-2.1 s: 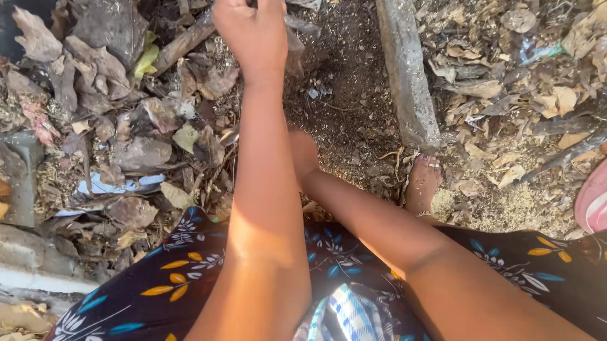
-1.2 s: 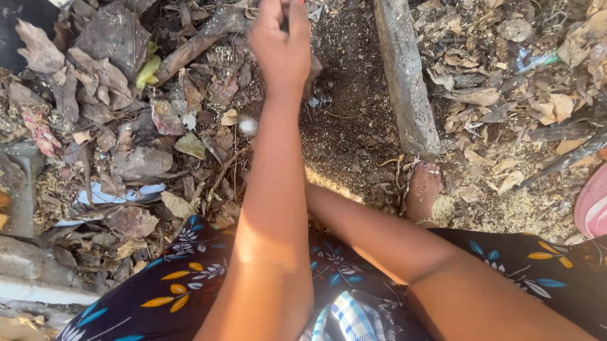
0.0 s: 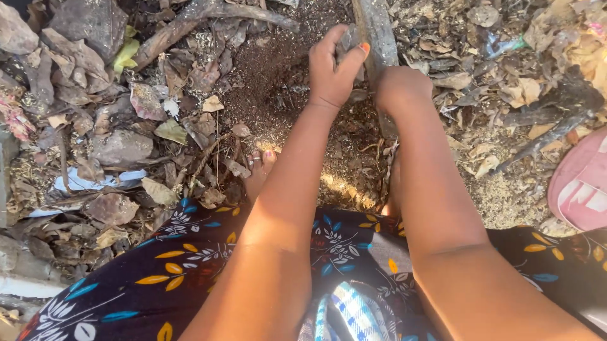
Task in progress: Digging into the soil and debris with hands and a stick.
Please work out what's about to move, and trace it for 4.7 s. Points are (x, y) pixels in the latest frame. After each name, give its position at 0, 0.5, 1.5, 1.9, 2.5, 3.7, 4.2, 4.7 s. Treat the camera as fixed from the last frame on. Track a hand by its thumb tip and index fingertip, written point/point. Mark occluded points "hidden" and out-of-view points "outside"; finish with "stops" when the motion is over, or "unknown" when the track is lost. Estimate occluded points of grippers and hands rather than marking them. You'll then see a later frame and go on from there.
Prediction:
flat grey-brown stone: (349, 47) (372, 62) (365, 112) (363, 116) (373, 93) hidden (361, 74) hidden
left hand: (362, 46)/(358, 38) (389, 64)/(383, 51) (389, 89)/(371, 60) (386, 88)/(376, 66) (382, 71)/(368, 48) (354, 18)/(355, 35) (379, 32)/(368, 19) (362, 15)/(361, 26)
right hand: (379, 93)/(383, 93) (373, 113)/(379, 108) (369, 133)/(373, 124) (366, 142)/(372, 132) (378, 128)/(377, 124) (371, 86)/(364, 67) (378, 117)/(383, 109) (366, 76)/(356, 67)

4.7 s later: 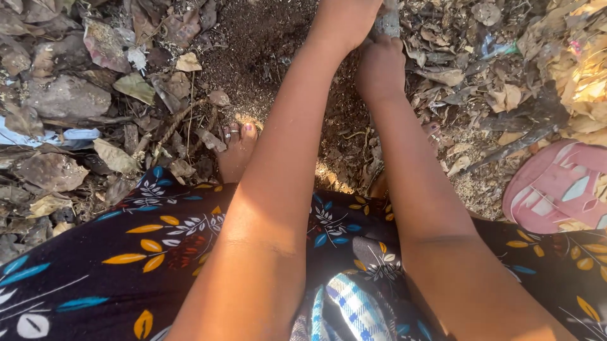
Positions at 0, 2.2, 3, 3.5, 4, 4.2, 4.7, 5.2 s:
flat grey-brown stone: hidden (382, 12) (375, 17) (369, 21) (353, 27) (336, 27) (323, 24) (293, 15)
small metal spoon: hidden hidden hidden (347, 93) (331, 84) (321, 76) (315, 83) (276, 86)
right hand: (372, 55)/(362, 44) (369, 59)/(364, 54) (373, 70)/(359, 55) (371, 85)/(361, 82) (354, 88)/(346, 86) (345, 80)/(334, 74) (340, 88)/(333, 86) (310, 89)/(287, 79)

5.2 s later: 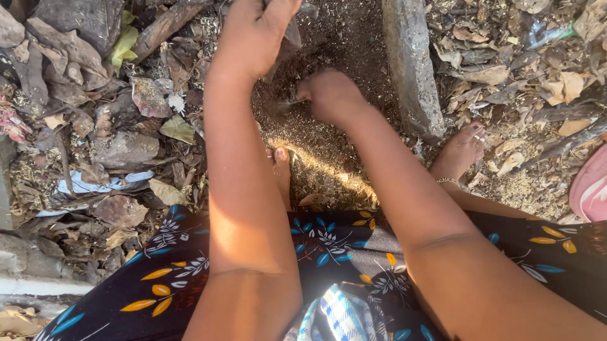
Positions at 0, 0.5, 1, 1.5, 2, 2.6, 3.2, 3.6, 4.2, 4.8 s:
flat grey-brown stone: (287, 40) (301, 47) (303, 47) (312, 48) (327, 48) (349, 41) (408, 83) (411, 85) (378, 80) (323, 72)
small metal spoon: (287, 103) (300, 95) (304, 100) (306, 98) (331, 95) (410, 71) (433, 95) (432, 86) stops
left hand: outside/(292, 10) (308, 4)/(305, 11) (311, 13)/(310, 1) (323, 12)/outside (340, 18)/outside (359, 22)/(341, 4) (432, 84)/(410, 55) (433, 93)/(410, 59) (399, 95)/(366, 58) (334, 89)/(305, 47)
right hand: (321, 103)/(297, 96) (331, 104)/(312, 98) (340, 100)/(321, 92) (340, 103)/(321, 95) (356, 98)/(341, 95) (438, 88)/(427, 71) (443, 99)/(441, 93) (427, 105)/(438, 101) (359, 119)/(371, 82) (311, 89)/(315, 51)

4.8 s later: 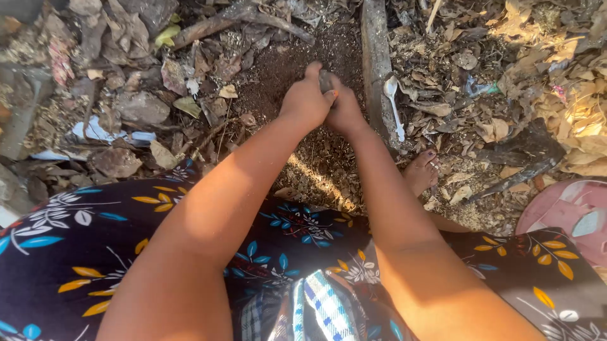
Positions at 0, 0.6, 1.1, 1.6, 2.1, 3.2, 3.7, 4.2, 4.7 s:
flat grey-brown stone: (326, 85) hidden hidden (329, 93) (329, 102) hidden hidden hidden hidden
left hand: (332, 94)/(317, 66) (332, 103)/(320, 80) (331, 103)/(325, 83) (323, 114)/(312, 91) (323, 114)/(314, 90) (309, 113)/(305, 93) (317, 107)/(314, 91) (316, 104)/(319, 85) (316, 102)/(319, 85)
right hand: (316, 98)/(323, 72) (311, 113)/(318, 84) (310, 111)/(318, 87) (309, 113)/(314, 90) (303, 118)/(311, 95) (299, 116)/(303, 97) (307, 112)/(309, 99) (309, 110)/(312, 96) (307, 102)/(310, 90)

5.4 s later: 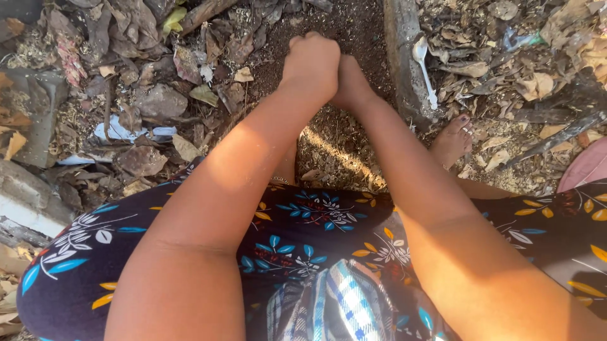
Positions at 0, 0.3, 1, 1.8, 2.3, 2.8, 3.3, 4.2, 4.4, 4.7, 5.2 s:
left hand: (321, 75)/(322, 56) (321, 78)/(326, 59) (320, 77)/(327, 54) (324, 74)/(329, 56) (314, 77)/(316, 54) (321, 67)/(327, 45) (315, 75)/(318, 52) (312, 74)/(314, 49) (314, 69)/(315, 43) (317, 75)/(318, 53) (317, 72)/(318, 54)
right hand: (312, 85)/(314, 68) (318, 70)/(320, 57) (320, 65)/(321, 54) (318, 79)/(321, 66) (310, 77)/(314, 63) (317, 67)/(323, 49) (314, 69)/(318, 50) (313, 66)/(317, 40) (314, 65)/(313, 40) (313, 72)/(314, 49) (311, 70)/(313, 52)

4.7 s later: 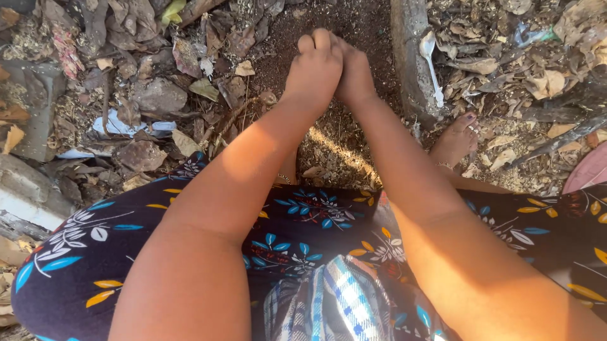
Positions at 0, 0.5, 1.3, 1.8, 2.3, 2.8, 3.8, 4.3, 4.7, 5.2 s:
flat grey-brown stone: hidden hidden hidden hidden hidden (336, 56) (343, 56) (348, 43) (354, 43) (339, 71)
left hand: (324, 66)/(325, 43) (324, 63)/(325, 44) (323, 65)/(325, 42) (326, 54)/(334, 28) (330, 48)/(334, 21) (318, 60)/(321, 40) (331, 56)/(330, 31) (330, 43)/(336, 26) (329, 58)/(336, 31) (324, 73)/(327, 54)
right hand: (319, 63)/(321, 38) (317, 61)/(319, 42) (317, 59)/(325, 33) (319, 50)/(330, 24) (323, 40)/(331, 13) (320, 56)/(326, 26) (333, 55)/(331, 42) (338, 48)/(336, 34) (340, 36)/(344, 24) (332, 65)/(335, 55)

